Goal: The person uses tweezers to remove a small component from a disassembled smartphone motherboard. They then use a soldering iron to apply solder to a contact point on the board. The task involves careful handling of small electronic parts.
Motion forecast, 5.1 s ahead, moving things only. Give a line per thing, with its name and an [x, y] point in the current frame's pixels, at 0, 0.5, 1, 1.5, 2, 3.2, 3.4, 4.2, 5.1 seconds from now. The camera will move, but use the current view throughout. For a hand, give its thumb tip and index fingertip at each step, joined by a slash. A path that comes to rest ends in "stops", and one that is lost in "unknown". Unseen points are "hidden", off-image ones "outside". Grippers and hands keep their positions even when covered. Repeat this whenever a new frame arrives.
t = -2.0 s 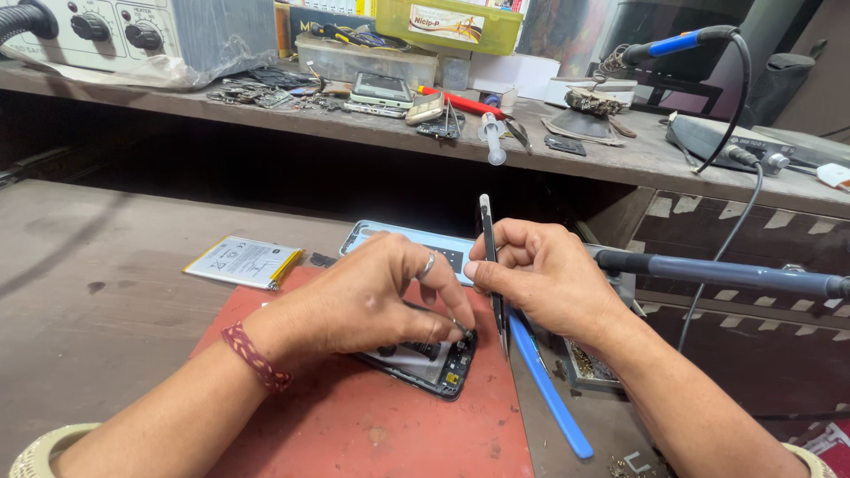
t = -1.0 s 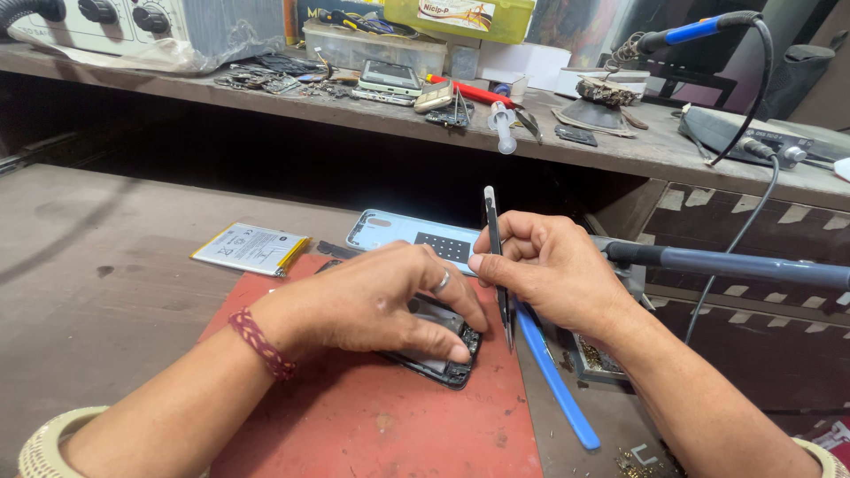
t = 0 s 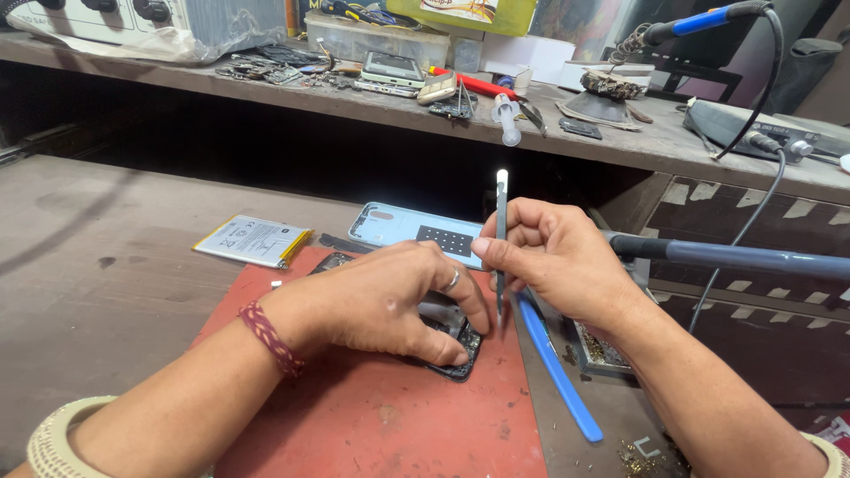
black tweezers: [501, 250] [491, 240] [489, 238] [478, 245] [483, 243] [477, 247] [481, 246] [484, 251] [488, 246]
opened black smartphone: [401, 323] [401, 320] [398, 315] [395, 303] stops
left hand: [450, 364]/[470, 338] [447, 348]/[463, 299] [424, 378]/[471, 294] [424, 356]/[445, 278] [427, 357]/[458, 267] [422, 359]/[456, 283] [424, 361]/[458, 279] [434, 347]/[458, 264] [430, 344]/[458, 282]
right hand: [476, 246]/[483, 247] [466, 255]/[475, 247] [469, 262]/[477, 253] [461, 275]/[463, 262] [463, 268]/[469, 254] [459, 274]/[465, 261] [465, 275]/[467, 262] [468, 280]/[469, 265] [475, 271]/[471, 266]

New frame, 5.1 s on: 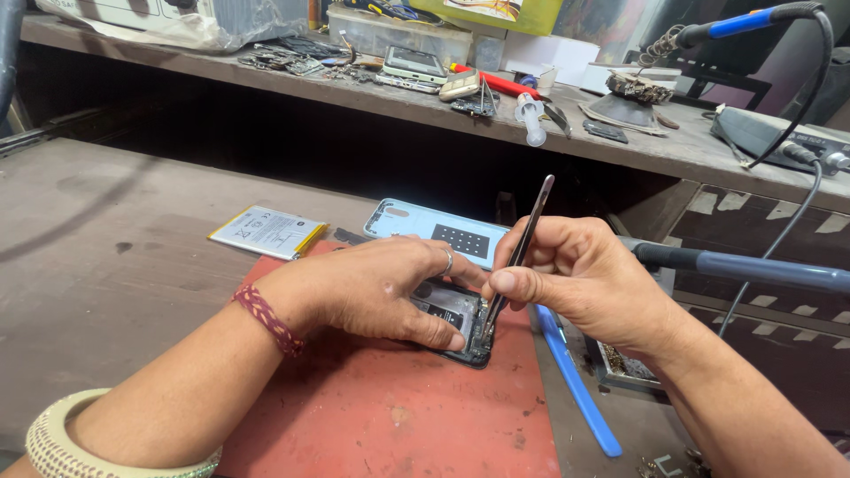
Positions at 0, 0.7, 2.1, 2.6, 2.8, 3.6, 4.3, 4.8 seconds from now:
black tweezers: [517, 255] [519, 255] [511, 258] [518, 254] [520, 251] [524, 247] [526, 245] [532, 243]
left hand: [451, 351]/[481, 289] [451, 351]/[485, 300] [449, 352]/[478, 296] [451, 354]/[479, 297] [453, 355]/[483, 298] [438, 353]/[486, 300] [461, 335]/[480, 296] [466, 337]/[483, 300]
right hand: [503, 280]/[497, 274] [503, 279]/[497, 273] [495, 284]/[491, 275] [497, 278]/[494, 272] [501, 275]/[498, 270] [502, 272]/[499, 265] [509, 270]/[502, 263] [508, 262]/[508, 258]

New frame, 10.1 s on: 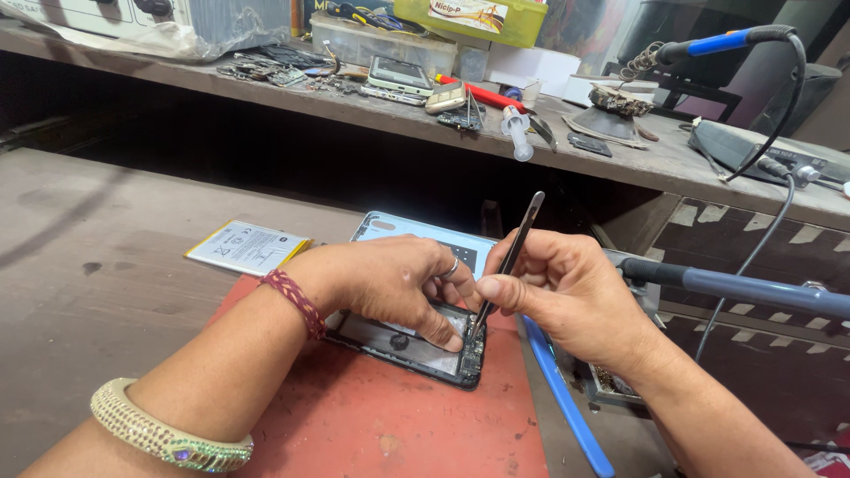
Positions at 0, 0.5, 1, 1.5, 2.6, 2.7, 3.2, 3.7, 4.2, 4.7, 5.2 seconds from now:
black tweezers: [507, 262] [521, 250] [513, 250] [514, 251] [509, 255] [509, 253] [514, 254] [512, 257] [490, 280] [494, 283] [501, 282]
left hand: [449, 352]/[465, 313] [449, 336]/[458, 317] [457, 333]/[452, 319] [458, 333]/[454, 319] [457, 338]/[458, 321] [455, 336]/[458, 321] [458, 334]/[456, 321] [457, 335]/[457, 322] [450, 339]/[453, 323] stops
right hand: [490, 287]/[485, 279] [502, 267]/[500, 260] [493, 269]/[495, 264] [493, 269]/[496, 264] [486, 275]/[489, 272] [490, 273]/[491, 270] [493, 274]/[497, 270] [497, 259]/[491, 274] [469, 292]/[465, 316] [475, 287]/[472, 307] [485, 284]/[477, 303]

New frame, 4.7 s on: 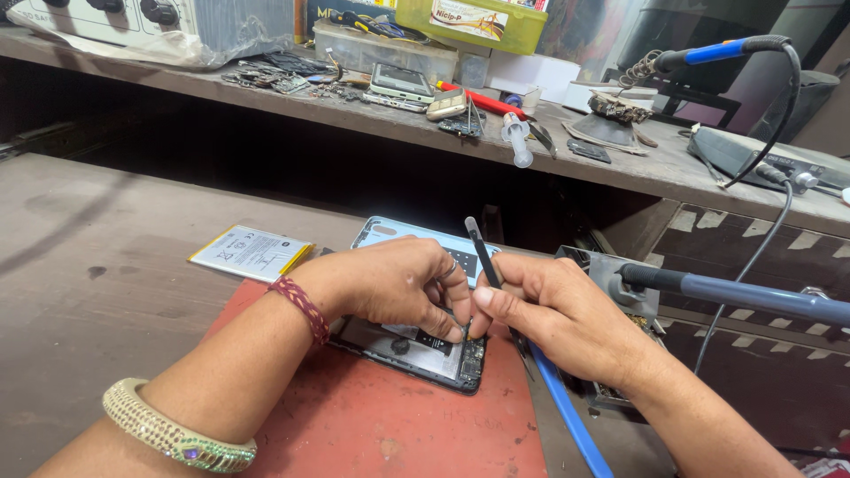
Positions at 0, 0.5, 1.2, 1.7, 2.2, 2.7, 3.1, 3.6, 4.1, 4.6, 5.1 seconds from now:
black tweezers: [495, 288] [502, 288] [496, 291] [496, 300] [525, 257] [512, 255] [508, 258] [515, 255] [507, 263] [506, 264] [520, 256]
right hand: [477, 292]/[474, 312] [486, 289]/[479, 308] [480, 300]/[473, 314] [490, 319]/[496, 324] [514, 262]/[504, 270] [494, 266]/[491, 268] [490, 273]/[486, 275] [496, 268]/[494, 267] [487, 277]/[485, 278] [487, 279]/[486, 279] [499, 268]/[497, 271]

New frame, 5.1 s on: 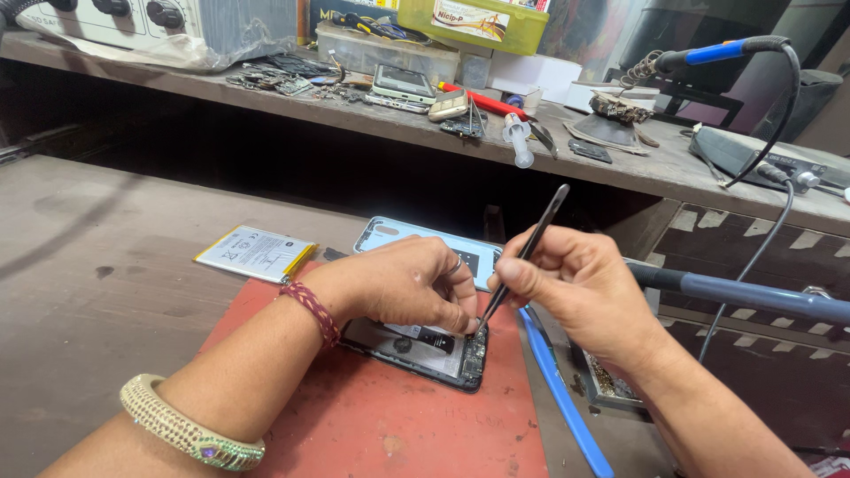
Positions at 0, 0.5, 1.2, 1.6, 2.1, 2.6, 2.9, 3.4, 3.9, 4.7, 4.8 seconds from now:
left hand: [468, 335]/[461, 326] [471, 336]/[459, 325] [477, 340]/[472, 300] [473, 336]/[469, 304] [470, 338]/[474, 328] [469, 320]/[474, 315] stops
right hand: [503, 267]/[501, 270] [519, 248]/[513, 244] [514, 251]/[509, 251] [515, 248]/[510, 249] [514, 248]/[508, 252] [508, 255]/[507, 261] [501, 267]/[500, 270] [496, 273]/[495, 273] stops

